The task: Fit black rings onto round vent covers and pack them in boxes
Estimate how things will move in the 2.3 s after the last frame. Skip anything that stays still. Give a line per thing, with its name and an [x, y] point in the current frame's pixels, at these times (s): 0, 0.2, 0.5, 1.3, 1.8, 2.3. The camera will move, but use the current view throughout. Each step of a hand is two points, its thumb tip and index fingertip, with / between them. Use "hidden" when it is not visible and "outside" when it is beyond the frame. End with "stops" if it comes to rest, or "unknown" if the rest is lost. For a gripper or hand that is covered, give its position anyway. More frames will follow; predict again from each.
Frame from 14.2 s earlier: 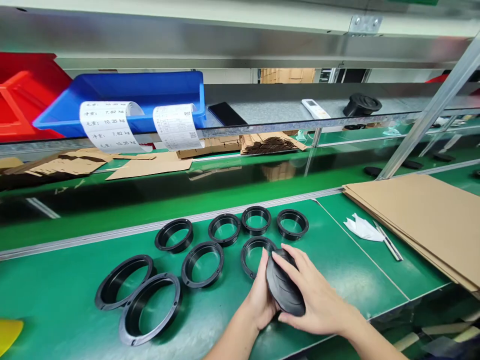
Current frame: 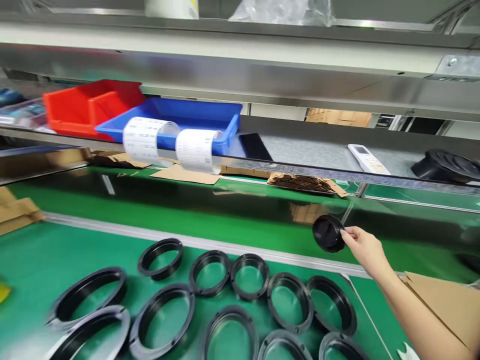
round black vent cover: [329, 233] [283, 297] outside [198, 350] [208, 338] [207, 339]
right hand: [340, 232]/[339, 236] [303, 285]/[302, 291] [239, 354]/[235, 336] [223, 345]/[214, 319] [251, 343]/[234, 321] [251, 340]/[234, 319]

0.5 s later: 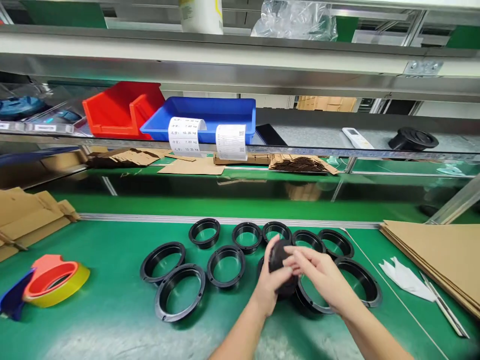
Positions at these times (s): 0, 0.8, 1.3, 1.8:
round black vent cover: [281, 267] [270, 260] stops
left hand: [288, 268]/[277, 237] [241, 250]/[262, 232] stops
right hand: [299, 252]/[290, 251] [287, 252]/[273, 247] [300, 253]/[284, 248] [300, 252]/[283, 248]

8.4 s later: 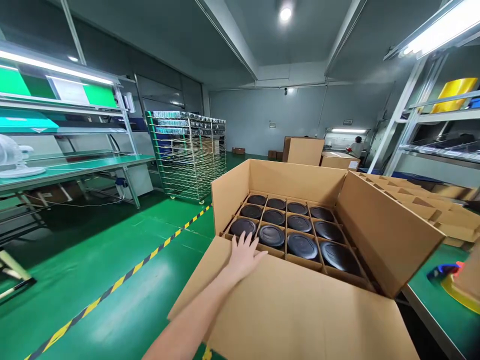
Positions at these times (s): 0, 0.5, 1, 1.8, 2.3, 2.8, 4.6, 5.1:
large cardboard box: [293, 255] [301, 240] [277, 239] [280, 220] [283, 219] [281, 210] [298, 209] [283, 197]
flat cardboard sheet: hidden hidden [307, 137] [285, 226] [283, 212] [288, 194] stops
left hand: [267, 252]/[264, 239] [261, 253]/[261, 241] [259, 254]/[260, 239] [231, 270]/[242, 259] [215, 171]/[219, 181] [271, 213]/[271, 200] unknown

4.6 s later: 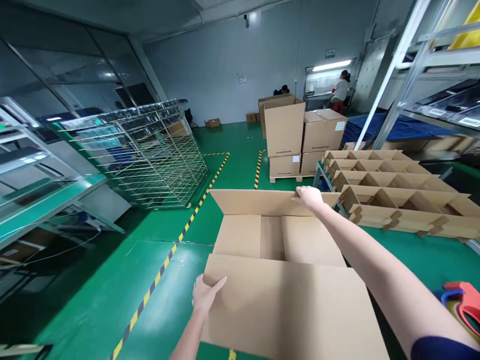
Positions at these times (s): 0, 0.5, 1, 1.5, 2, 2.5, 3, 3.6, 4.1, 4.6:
large cardboard box: [281, 265] [262, 243] [256, 269] [265, 282] [250, 265] [244, 254] [248, 256] [247, 254] [249, 258] [262, 274]
right hand: [291, 195]/[299, 193] [293, 198]/[297, 197] [325, 233]/[326, 228] [292, 331]/[297, 299] [226, 222]/[230, 219] [227, 222]/[227, 227] [226, 220]/[229, 225] [226, 224]/[225, 225] stops

